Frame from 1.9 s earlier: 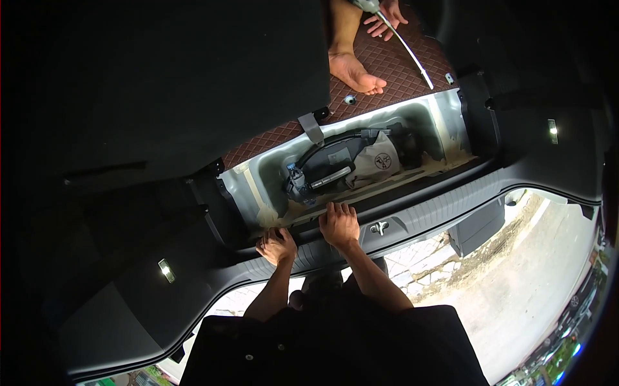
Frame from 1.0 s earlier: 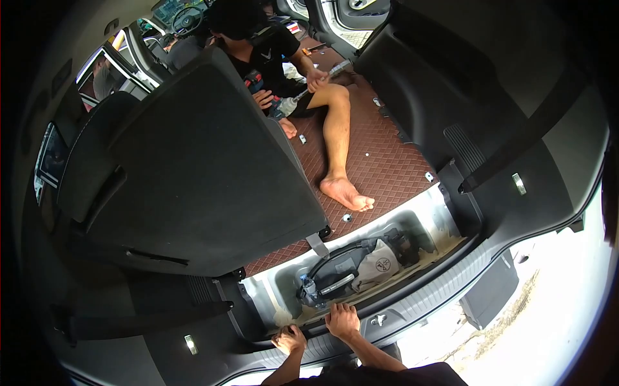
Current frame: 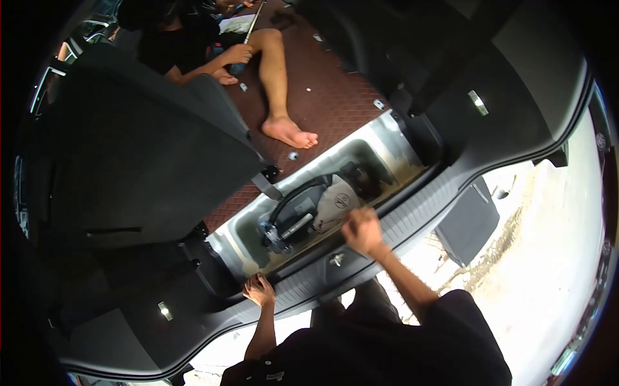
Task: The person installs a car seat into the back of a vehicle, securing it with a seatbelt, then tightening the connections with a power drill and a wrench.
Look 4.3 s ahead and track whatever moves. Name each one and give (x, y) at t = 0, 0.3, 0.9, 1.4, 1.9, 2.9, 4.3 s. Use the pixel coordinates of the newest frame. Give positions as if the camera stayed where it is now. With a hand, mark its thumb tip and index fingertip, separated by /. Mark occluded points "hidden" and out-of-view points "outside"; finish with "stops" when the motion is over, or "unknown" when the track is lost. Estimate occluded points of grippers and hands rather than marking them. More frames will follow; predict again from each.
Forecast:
left hand: (259, 274)/(258, 275) (273, 266)/(273, 269) stops
right hand: (345, 226)/(349, 217) (396, 194)/(403, 182) (390, 197)/(392, 191) (388, 198)/(395, 191) (393, 190)/(398, 180) stops

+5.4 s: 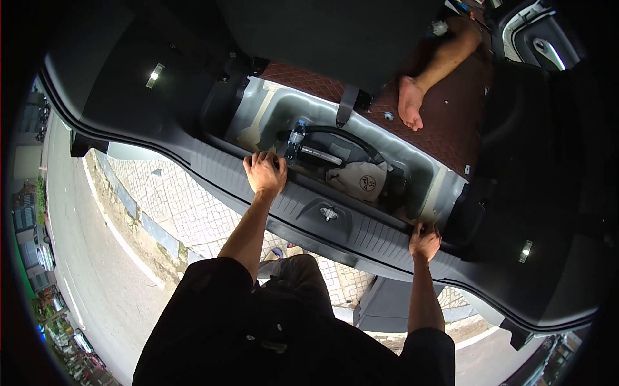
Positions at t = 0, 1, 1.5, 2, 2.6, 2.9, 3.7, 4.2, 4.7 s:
dark gray car seat: (334, 39) (332, 37) (331, 45) (330, 36) (314, 37) (316, 34) (348, 25) (330, 19) (355, 75)
left hand: (281, 157)/(274, 158) (278, 157)/(273, 155) (280, 161)/(272, 157) (281, 162)/(275, 155) (282, 164)/(275, 158) (282, 163)/(275, 157) (281, 161)/(275, 154) (266, 87)/(269, 93) (290, 75)/(286, 82)
right hand: (420, 222)/(425, 225) (335, 113)/(339, 118) (387, 115)/(396, 112) (405, 189)/(407, 189) (389, 115)/(391, 105) (377, 130)/(380, 129) (331, 117)/(343, 122) (341, 114)/(343, 115) (322, 119)/(335, 116)

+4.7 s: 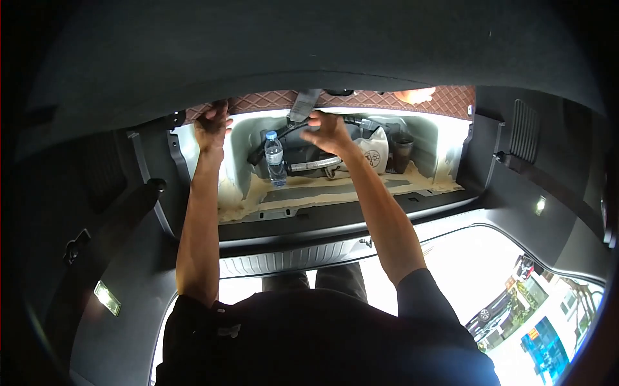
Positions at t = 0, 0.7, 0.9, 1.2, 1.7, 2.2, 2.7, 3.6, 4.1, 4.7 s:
dark gray car seat: (309, 43) (160, 78) (161, 78) (161, 79) (160, 83) (159, 87) (173, 76) (142, 85) (168, 80) (148, 86)
left hand: (226, 101)/(224, 108) (188, 77)/(205, 61) (187, 76)/(205, 59) (186, 78)/(205, 59) (186, 80)/(207, 59) (182, 83)/(205, 60) (184, 79)/(209, 55) (157, 75)/(179, 50) (157, 75)/(183, 48) (154, 103)/(180, 70)
right hand: (302, 134)/(312, 115) (358, 83)/(357, 69) (350, 81)/(353, 67) (353, 81)/(357, 67) (353, 79)/(355, 68) (354, 81)/(354, 70) (356, 78)/(357, 66) stops

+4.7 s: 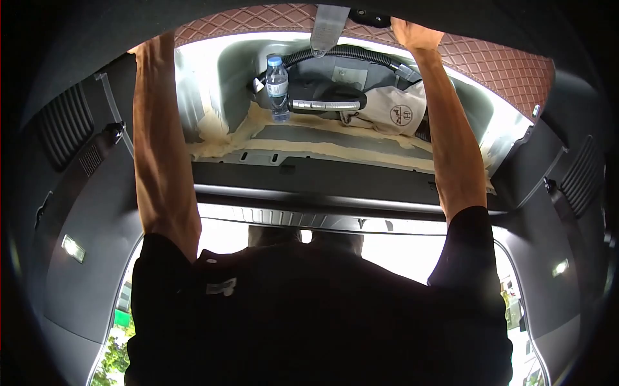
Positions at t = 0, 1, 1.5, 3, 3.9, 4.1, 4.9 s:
dark gray car seat: (121, 19) outside hidden outside outside outside (103, 124)
black seatbelt with anchor plate: (68, 198) (68, 198) (68, 198) (68, 198) (68, 198) (68, 198) (111, 92)
left hand: (119, 39)/outside (158, 76)/(151, 74) (158, 64)/(151, 53) (172, 41)/(184, 44) (175, 53)/(182, 51) (155, 135)/(149, 130) (125, 71)/(131, 76)
right hand: (399, 8)/outside (414, 18)/(432, 1) (407, 18)/outside (407, 2)/outside (416, 13)/(437, 1) (374, 29)/(405, 12) (146, 59)/(135, 52)

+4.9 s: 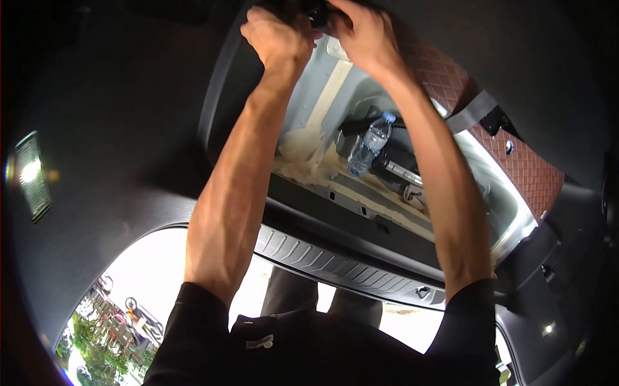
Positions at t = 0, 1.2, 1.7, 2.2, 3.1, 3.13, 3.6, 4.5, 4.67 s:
left hand: (295, 4)/(287, 16) (302, 17)/(293, 28) (295, 20)/(296, 22) (293, 21)/(294, 19) (296, 23)/(294, 20) (296, 23)/(295, 19) (294, 22)/(293, 21) (294, 23)/(292, 20) (292, 22)/(289, 17)
right hand: (332, 16)/outside (317, 13)/(315, 9) (316, 16)/(317, 13) (314, 13)/(316, 10) (308, 16)/(316, 12) (309, 15)/(316, 11) (316, 20)/(320, 16) (329, 33)/(338, 28) (318, 15)/(317, 8)

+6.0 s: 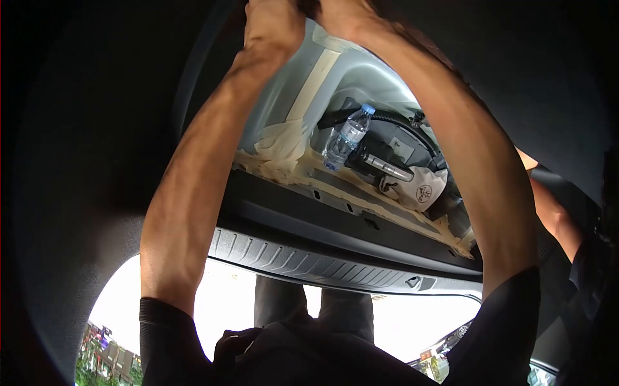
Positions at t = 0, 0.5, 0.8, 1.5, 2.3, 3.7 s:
black seatbelt with anchor plate: hidden (149, 26) (112, 134) (97, 172) (123, 212) (175, 123)
black anchor bolt: hidden hidden (256, 90) (301, 5) (296, 0) (264, 37)
left hand: (282, 4)/(277, 1) (261, 29)/(260, 34) (237, 96)/(231, 92) (226, 102)/(228, 91) (233, 103)/(223, 94) (250, 88)/(258, 58)
right hand: outside (279, 37)/(292, 34) (250, 110)/(266, 79) (293, 14)/(298, 4) (291, 7)/(298, 11) (258, 60)/(299, 12)

